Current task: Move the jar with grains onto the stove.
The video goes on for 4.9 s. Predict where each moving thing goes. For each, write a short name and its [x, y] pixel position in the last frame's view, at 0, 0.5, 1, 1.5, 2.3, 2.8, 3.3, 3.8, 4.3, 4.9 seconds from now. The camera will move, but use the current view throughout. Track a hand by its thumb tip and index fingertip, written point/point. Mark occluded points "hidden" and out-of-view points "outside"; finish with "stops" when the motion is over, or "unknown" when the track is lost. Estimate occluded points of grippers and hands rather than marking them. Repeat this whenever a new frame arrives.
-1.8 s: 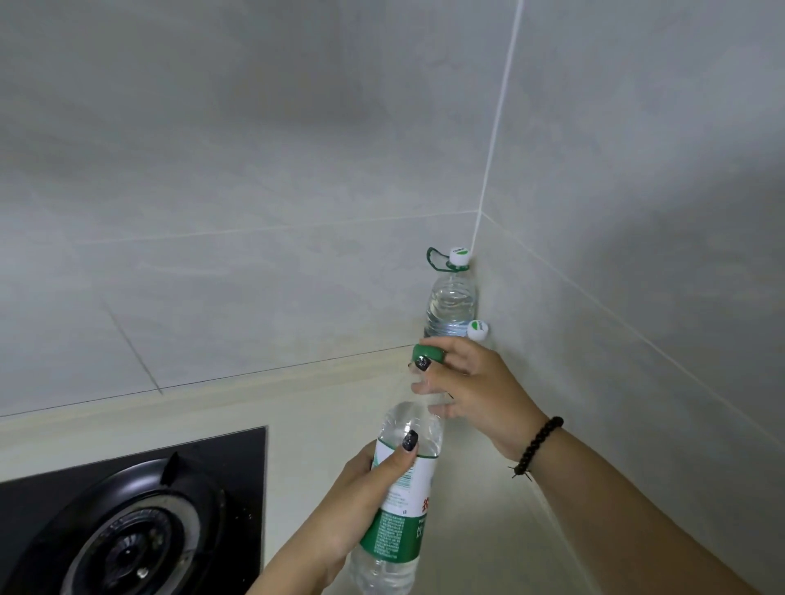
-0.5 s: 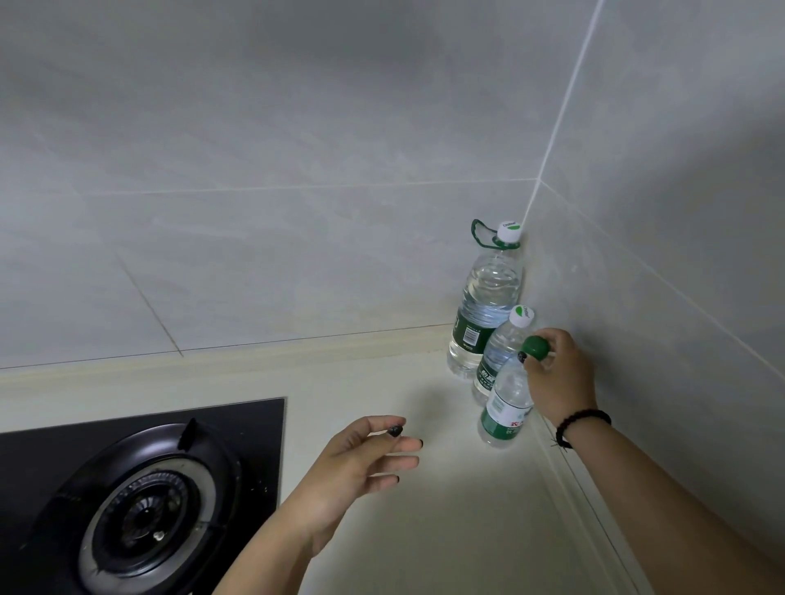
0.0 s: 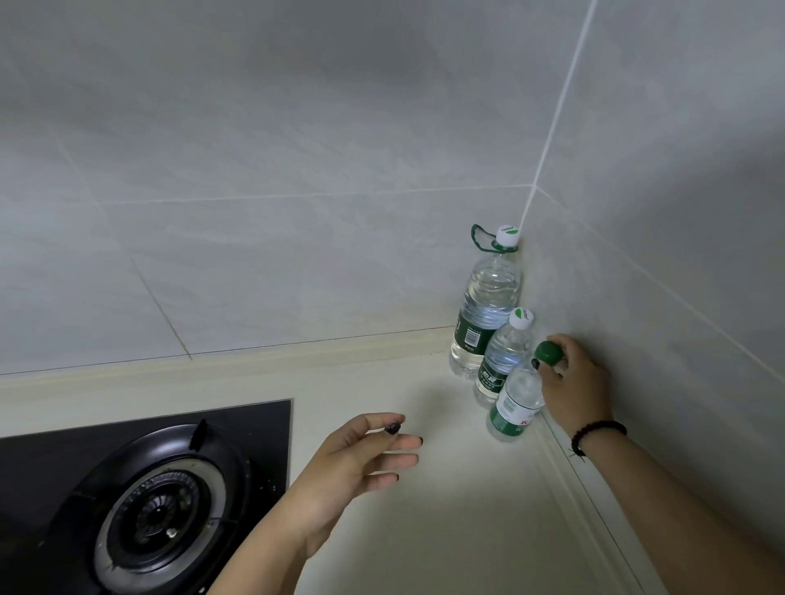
green-capped water bottle: [520, 397] [517, 428] [550, 436] hidden hidden hidden hidden hidden hidden hidden
left hand: [388, 433]/[403, 423] [365, 460]/[379, 444] outside/[263, 576] unknown
right hand: [541, 365]/[544, 344] [510, 382]/[512, 351] [371, 488]/[368, 453] outside unknown

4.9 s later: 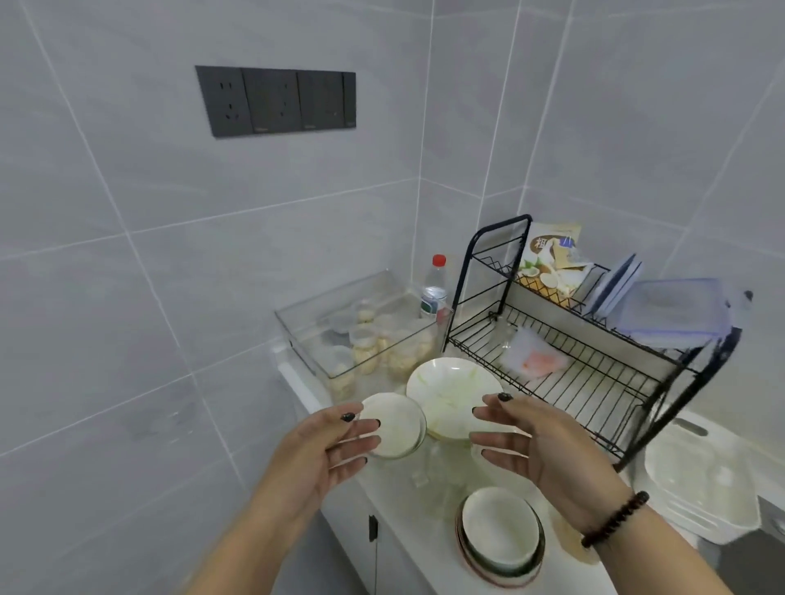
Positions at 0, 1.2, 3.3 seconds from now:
red-capped water bottle: [433, 294] [425, 290] [335, 328]
left hand: [347, 420]/[364, 411] [334, 288]/[343, 285] [322, 291]/[332, 307]
right hand: [501, 401]/[483, 403] [428, 266]/[437, 255] [373, 319]/[373, 299]

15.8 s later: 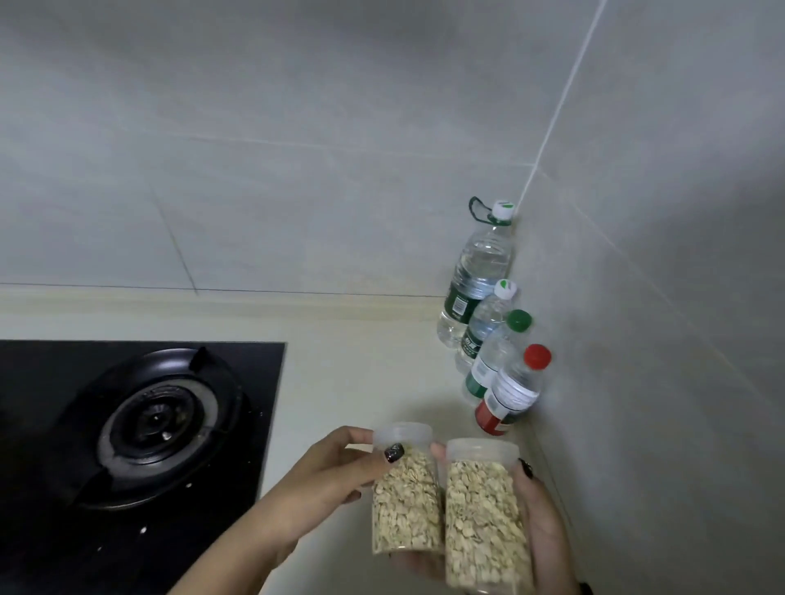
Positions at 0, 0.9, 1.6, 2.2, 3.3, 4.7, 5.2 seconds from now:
clear jar of oats: [406, 491] outside outside outside hidden hidden hidden
clear jar of oats: [486, 518] [192, 541] [170, 539] [139, 570] hidden hidden hidden
left hand: [400, 461]/[392, 448] outside/[17, 557] outside/[25, 563] outside unknown
right hand: [524, 457]/[458, 438] [163, 542]/[197, 505] [144, 593]/[161, 508] outside/[116, 541] unknown

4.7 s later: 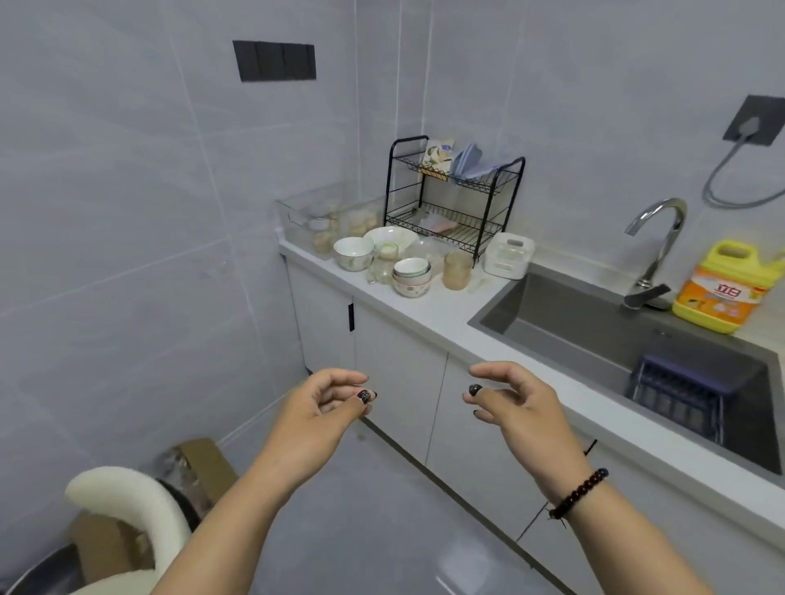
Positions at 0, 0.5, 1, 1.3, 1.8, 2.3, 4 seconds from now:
clear jar of oats: [321, 237] [321, 237] [321, 237] [321, 237] [321, 237] [325, 237] [307, 178]
clear jar of oats: hidden [359, 231] [359, 231] [359, 231] [359, 231] [358, 232] [336, 190]
left hand: [364, 399]/[368, 383] [321, 258]/[322, 250] [320, 207]/[321, 200] [311, 195]/[314, 188] [324, 197]/[324, 195] [322, 232]/[330, 229] [299, 155]/[323, 166]
right hand: [474, 389]/[467, 372] [381, 252]/[377, 240] [366, 201]/[362, 194] [354, 194]/[351, 188] [352, 187]/[350, 180] [347, 203]/[349, 200] [323, 155]/[330, 157]

